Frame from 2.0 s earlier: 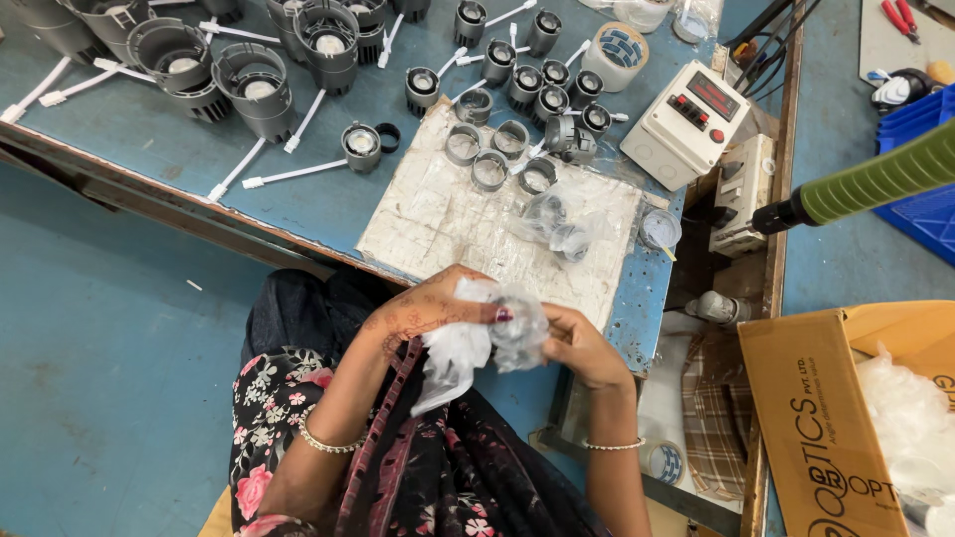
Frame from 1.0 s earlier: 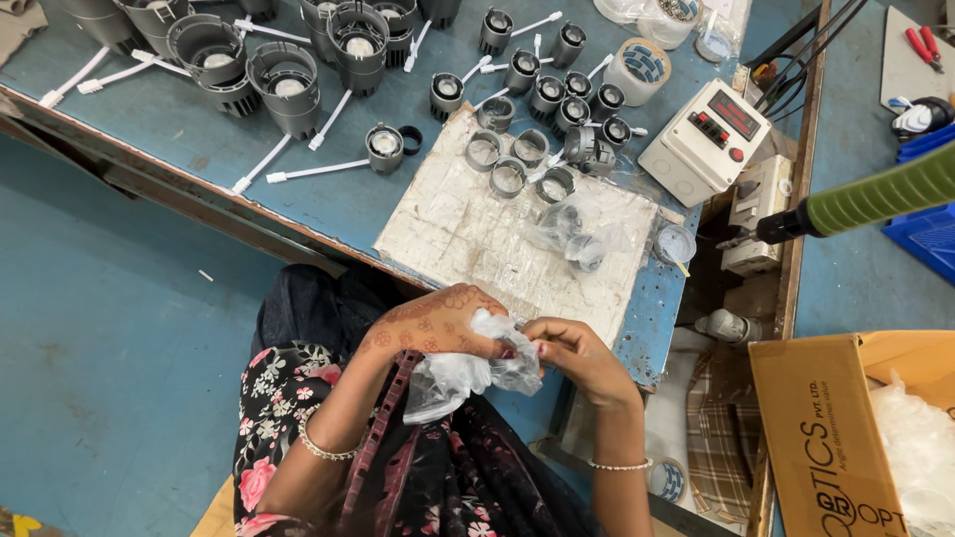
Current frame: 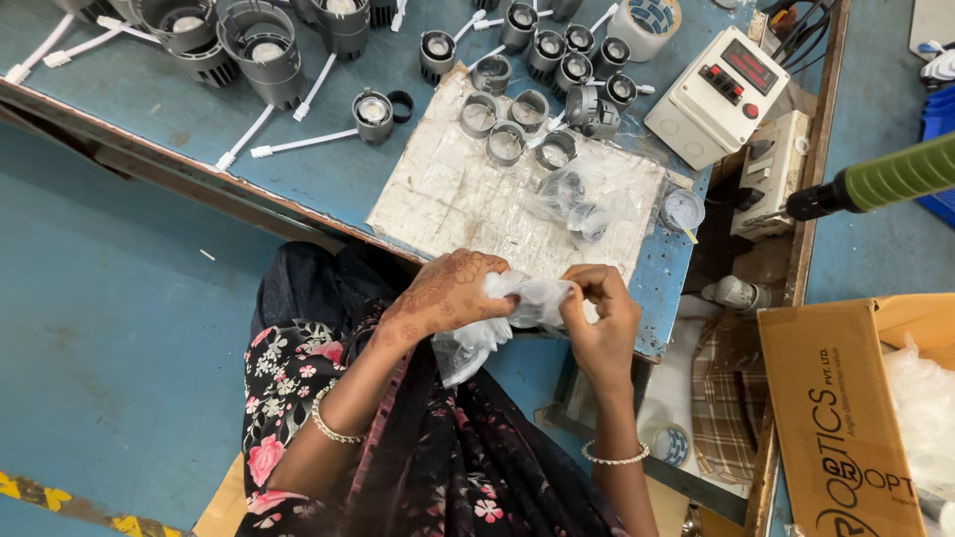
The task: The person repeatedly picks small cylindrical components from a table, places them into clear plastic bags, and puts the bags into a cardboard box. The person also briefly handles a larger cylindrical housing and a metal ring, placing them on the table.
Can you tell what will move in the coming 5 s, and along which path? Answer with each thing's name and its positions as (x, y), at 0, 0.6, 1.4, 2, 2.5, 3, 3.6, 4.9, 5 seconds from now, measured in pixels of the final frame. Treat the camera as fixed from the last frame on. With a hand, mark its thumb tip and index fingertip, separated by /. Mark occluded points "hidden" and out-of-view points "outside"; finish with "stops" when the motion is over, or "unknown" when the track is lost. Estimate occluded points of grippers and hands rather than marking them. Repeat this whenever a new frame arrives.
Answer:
bunch of crumpled clear plastic bags: (492, 313) (510, 296) (449, 234) (481, 272) (493, 285) (496, 293) (482, 276) (500, 301) (500, 299)
gray ring: (543, 303) (540, 273) (574, 129) (552, 135) stops
gray ring: (566, 189) (566, 189) (548, 180) (535, 172) (523, 247) (523, 249) (508, 236) (537, 240) (531, 238)
small clear plastic bag: (560, 194) (560, 194) (560, 194) (537, 169) (519, 247) (516, 236) (505, 224) (538, 228) (533, 225)
left hand: (514, 306)/(499, 289) (513, 292)/(521, 251) (444, 207)/(422, 222) (476, 240)/(477, 224) (506, 236)/(488, 228) (515, 256)/(520, 244) (478, 234)/(479, 234) (539, 277)/(510, 236) (531, 263)/(508, 230)
right hand: (570, 286)/(573, 283) (544, 285)/(541, 264) (566, 125)/(569, 123) (567, 181)/(570, 181) (534, 239)/(535, 224) (544, 239)/(548, 231) (611, 219)/(608, 218) (562, 240)/(571, 231) (551, 247)/(553, 236)

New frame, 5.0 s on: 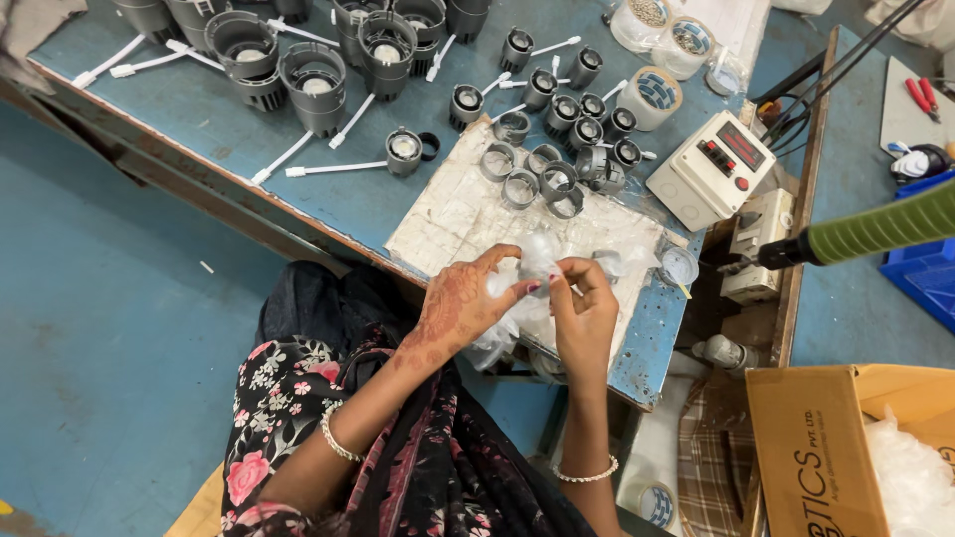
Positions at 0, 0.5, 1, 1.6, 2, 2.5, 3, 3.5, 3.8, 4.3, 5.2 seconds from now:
bunch of crumpled clear plastic bags: (503, 322) (508, 327) (503, 322) (496, 281) (499, 286) (493, 277) (485, 264) (493, 263) (502, 275) (498, 301) (519, 311)
gray ring: (539, 265) (523, 282) (528, 276) (533, 278) (536, 279) (539, 281) (562, 270) (598, 180) (556, 147) (507, 144) (507, 144)
gray ring: (607, 265) (607, 265) (607, 265) (607, 265) (607, 265) (607, 265) (607, 265) (607, 265) (607, 265) (596, 274) (546, 261)
small clear plastic bag: (540, 255) (530, 272) (534, 265) (511, 247) (517, 248) hidden hidden hidden hidden hidden hidden
small clear plastic bag: (627, 263) (627, 263) (627, 263) (627, 263) (627, 263) (627, 263) (627, 263) (627, 263) (627, 263) (595, 272) (549, 256)
left hand: (535, 291)/(514, 260) (536, 290)/(520, 267) (511, 276)/(509, 277) (483, 246)/(488, 241) (492, 255)/(497, 249) (460, 243)/(467, 239) (448, 237)/(454, 233) (460, 237)/(448, 236) (485, 263)/(477, 254) (499, 270)/(507, 258) (540, 269)/(537, 260)
right hand: (554, 277)/(556, 267) (539, 287)/(537, 283) (552, 269)/(552, 263) (516, 265)/(522, 242) (522, 248)/(537, 220) (530, 285)/(531, 259) (577, 261)/(566, 244) (608, 172)/(597, 165) (574, 151)/(578, 144) (589, 293)/(599, 250) (572, 263)/(555, 255)

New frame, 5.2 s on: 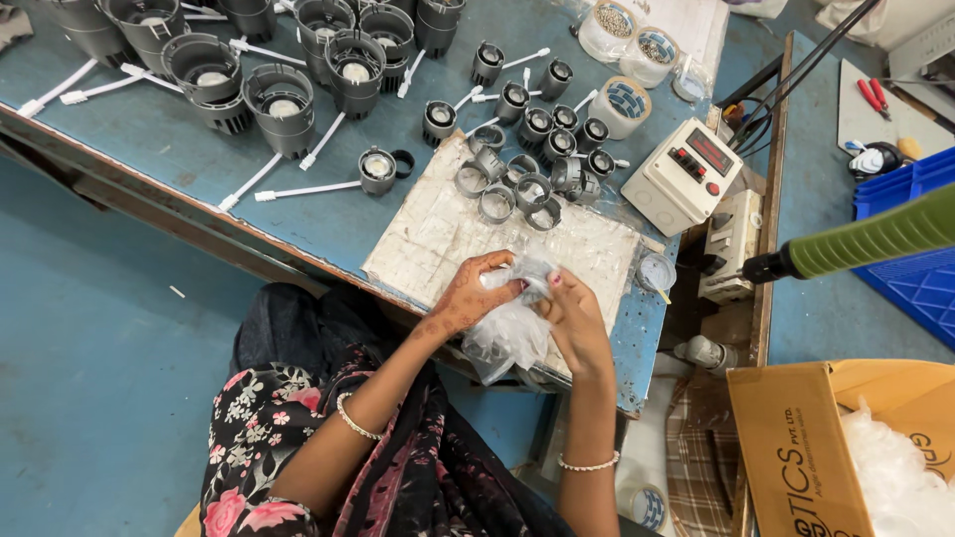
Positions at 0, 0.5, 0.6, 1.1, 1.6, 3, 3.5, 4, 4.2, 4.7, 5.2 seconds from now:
bunch of crumpled clear plastic bags: (504, 328) (507, 330) (508, 323) (497, 331) (505, 332) (509, 324) (521, 302) (502, 289) (560, 297) (617, 352) (735, 434)
gray ring: (530, 277) (534, 276) (526, 270) (555, 289) (536, 296) (541, 288) (565, 168) stops
small clear plastic bag: (533, 273) (559, 270) (553, 261) (576, 270) (538, 269) (537, 272) (559, 258) hidden hidden hidden hidden
open printed cardboard box: (851, 452) (851, 452) (851, 452) (851, 452) (851, 452) (851, 452) (851, 452) (851, 452) (851, 452) (851, 452) outside
left hand: (524, 286)/(521, 277) (521, 285)/(517, 282) (514, 275)/(516, 268) (525, 277)/(515, 272) (524, 285)/(514, 288) (510, 292)/(502, 285) (505, 280)/(495, 276) (513, 246)/(515, 232) (546, 271)/(567, 258) (598, 324)/(602, 321) (739, 454)/(781, 419)
right hand: (555, 278)/(538, 271) (612, 256)/(608, 274) (617, 262)/(598, 268) (582, 279)/(583, 277) (545, 294)/(563, 268) (534, 296)/(545, 289) (572, 169)/(575, 158) (490, 309)/(515, 267) (565, 287)/(563, 279) (665, 325)/(683, 296) (837, 536)/outside

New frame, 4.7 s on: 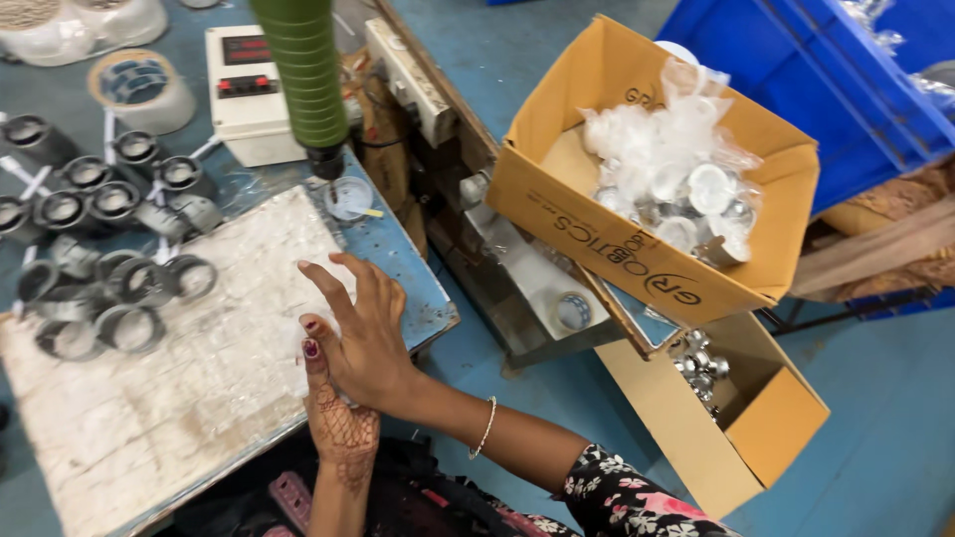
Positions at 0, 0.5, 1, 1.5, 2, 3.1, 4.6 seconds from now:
bunch of crumpled clear plastic bags: (340, 355) (483, 297) (579, 281) (571, 286) (573, 285) (596, 257) (319, 410)
small clear plastic bag: hidden (668, 58) (668, 58) (668, 58) (653, 60) hidden (128, 461)
open printed cardboard box: (657, 179) (650, 175) (658, 169) (649, 173) (644, 166) (623, 179) (501, 280)
left hand: (307, 348)/(336, 318) (503, 305)/(497, 247) (582, 290)/(580, 246) (567, 297)/(571, 253) (566, 284)/(572, 249) (592, 271)/(594, 215) (346, 407)/(325, 372)
right hand: (309, 321)/(308, 268) (619, 265)/(651, 241) (622, 286)/(617, 259) (620, 198)/(608, 185) (672, 79)/(682, 61) (718, 140)/(720, 138) (338, 372)/(341, 366)

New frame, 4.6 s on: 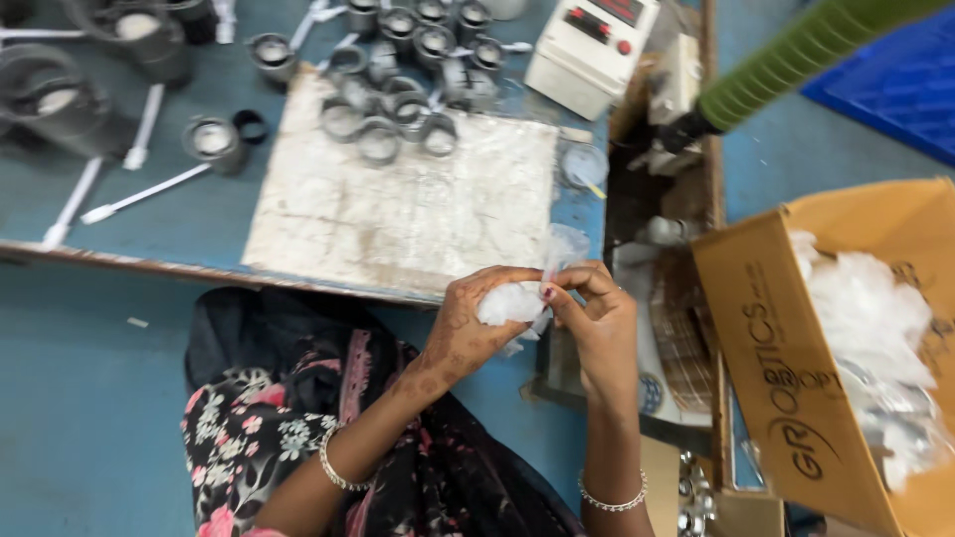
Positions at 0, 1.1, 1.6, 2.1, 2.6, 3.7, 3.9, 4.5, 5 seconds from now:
bunch of crumpled clear plastic bags: (510, 304) (395, 261) (400, 268) (400, 263) (423, 259) (441, 257) (472, 254) (437, 288) (435, 281)
small clear plastic bag: (560, 257) (353, 221) (352, 223) (333, 214) (364, 217) (372, 252) (387, 250) (362, 267) hidden
left hand: (532, 319)/(539, 279) (402, 256)/(419, 226) (381, 249)/(405, 228) (377, 240)/(392, 220) (376, 232)/(386, 223) (408, 246)/(411, 233) (401, 237)/(404, 232) (387, 237)/(389, 235) (393, 243)/(395, 239)
right hand: (547, 288)/(549, 284) (350, 312)/(365, 249) (380, 289)/(372, 257) (366, 292)/(374, 265) (424, 272)/(431, 256) (416, 269)/(427, 258) (451, 251)/(463, 244) (436, 288)/(431, 273) (429, 272)/(428, 251)

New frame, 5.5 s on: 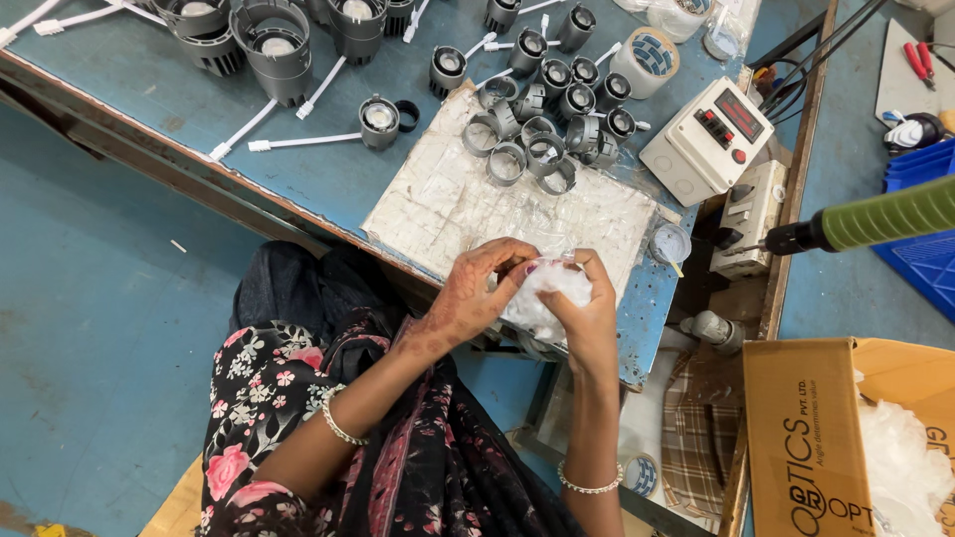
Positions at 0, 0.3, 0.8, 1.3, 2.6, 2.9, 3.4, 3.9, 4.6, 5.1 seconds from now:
bunch of crumpled clear plastic bags: (549, 294) (571, 280) (548, 284) (533, 287) (521, 283) (509, 283) (533, 277) (523, 279) stops
left hand: (532, 270)/(534, 259) (537, 285)/(544, 270) (541, 309)/(537, 281) (517, 281)/(514, 274) (498, 267)/(480, 272) (485, 267)/(468, 271) (515, 287)/(506, 278) (499, 253)/(475, 270) (501, 272)/(484, 275) (501, 259)/(486, 265)
right hand: (541, 291)/(556, 267) (554, 275)/(564, 265) (564, 272)/(572, 259) (539, 276)/(535, 246) (510, 300)/(525, 264) (504, 288)/(516, 274) (525, 280)/(541, 259) (513, 275)/(528, 256) (520, 284)/(526, 261) (525, 269)/(524, 248)

